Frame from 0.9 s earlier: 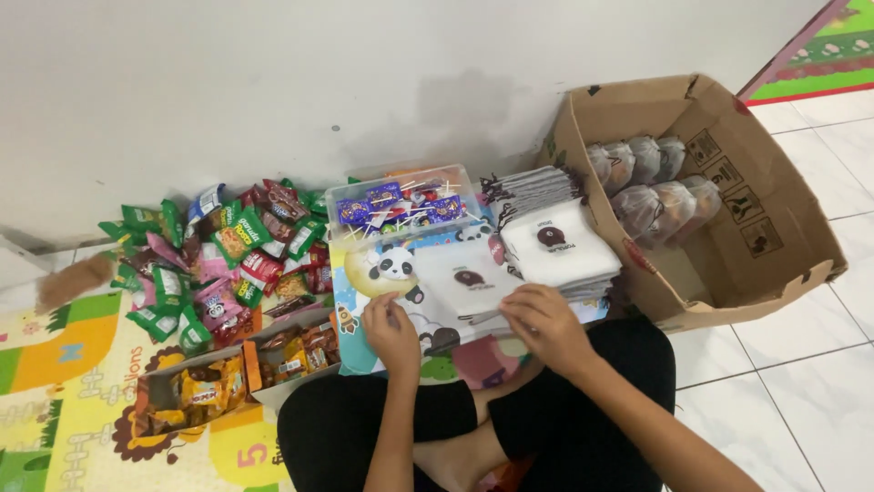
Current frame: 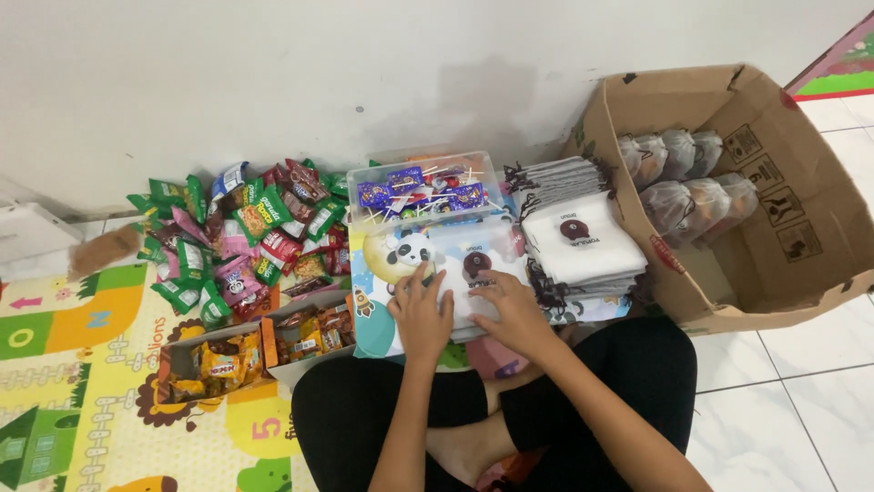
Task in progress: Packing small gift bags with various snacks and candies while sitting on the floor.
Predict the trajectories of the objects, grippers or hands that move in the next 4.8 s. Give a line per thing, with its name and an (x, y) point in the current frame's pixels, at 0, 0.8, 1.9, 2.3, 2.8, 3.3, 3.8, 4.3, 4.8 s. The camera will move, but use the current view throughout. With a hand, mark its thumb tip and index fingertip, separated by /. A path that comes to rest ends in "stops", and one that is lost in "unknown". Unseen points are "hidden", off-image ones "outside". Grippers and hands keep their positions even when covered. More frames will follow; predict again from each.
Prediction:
frosted drawstring bag with bear logo: (475, 273) (483, 277) (479, 269) (481, 265) (493, 261) (494, 264) (489, 266) (488, 277) (516, 316)
frosted drawstring bag with bear logo: (477, 267) (612, 175) (584, 228) stops
left hand: (450, 287)/(444, 272) (447, 290)/(440, 272) (446, 280)/(435, 262) (446, 288)/(444, 273) (457, 323)/(452, 316) (459, 319)/(455, 318) (454, 318)/(448, 325) (472, 329)/(469, 332) (435, 321)/(447, 316)
right hand: (476, 318)/(471, 299) (664, 197)/(665, 187) (504, 308)/(485, 286) (498, 308)/(489, 284) (538, 302)/(523, 300) (547, 313)/(545, 305) (540, 311)/(539, 308) (528, 294)/(529, 286) (552, 326)/(549, 314)

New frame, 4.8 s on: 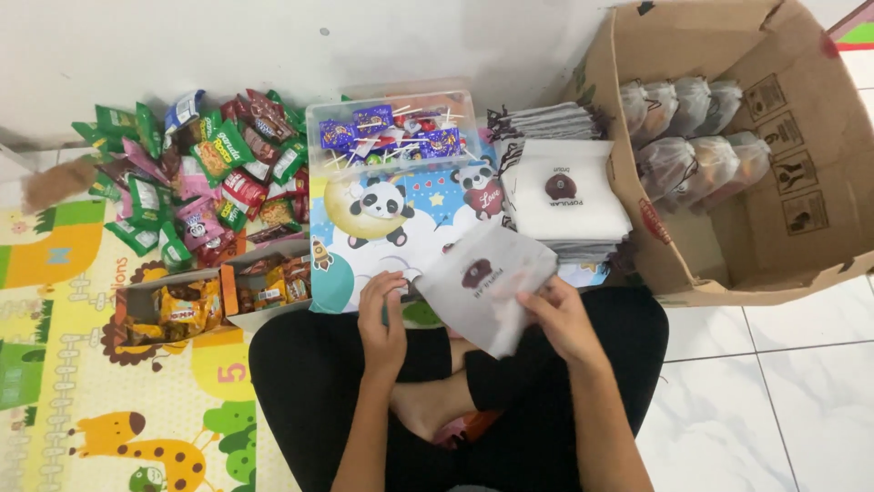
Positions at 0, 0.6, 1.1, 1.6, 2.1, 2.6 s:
frosted drawstring bag with bear logo: (486, 284) (713, 366) (709, 358) (731, 375) (720, 381) (720, 381)
right hand: (525, 295)/(525, 282) (741, 368)/(754, 361) (671, 344)/(680, 330) (695, 338)/(715, 340) (581, 257)/(575, 237) (577, 255)/(571, 246)

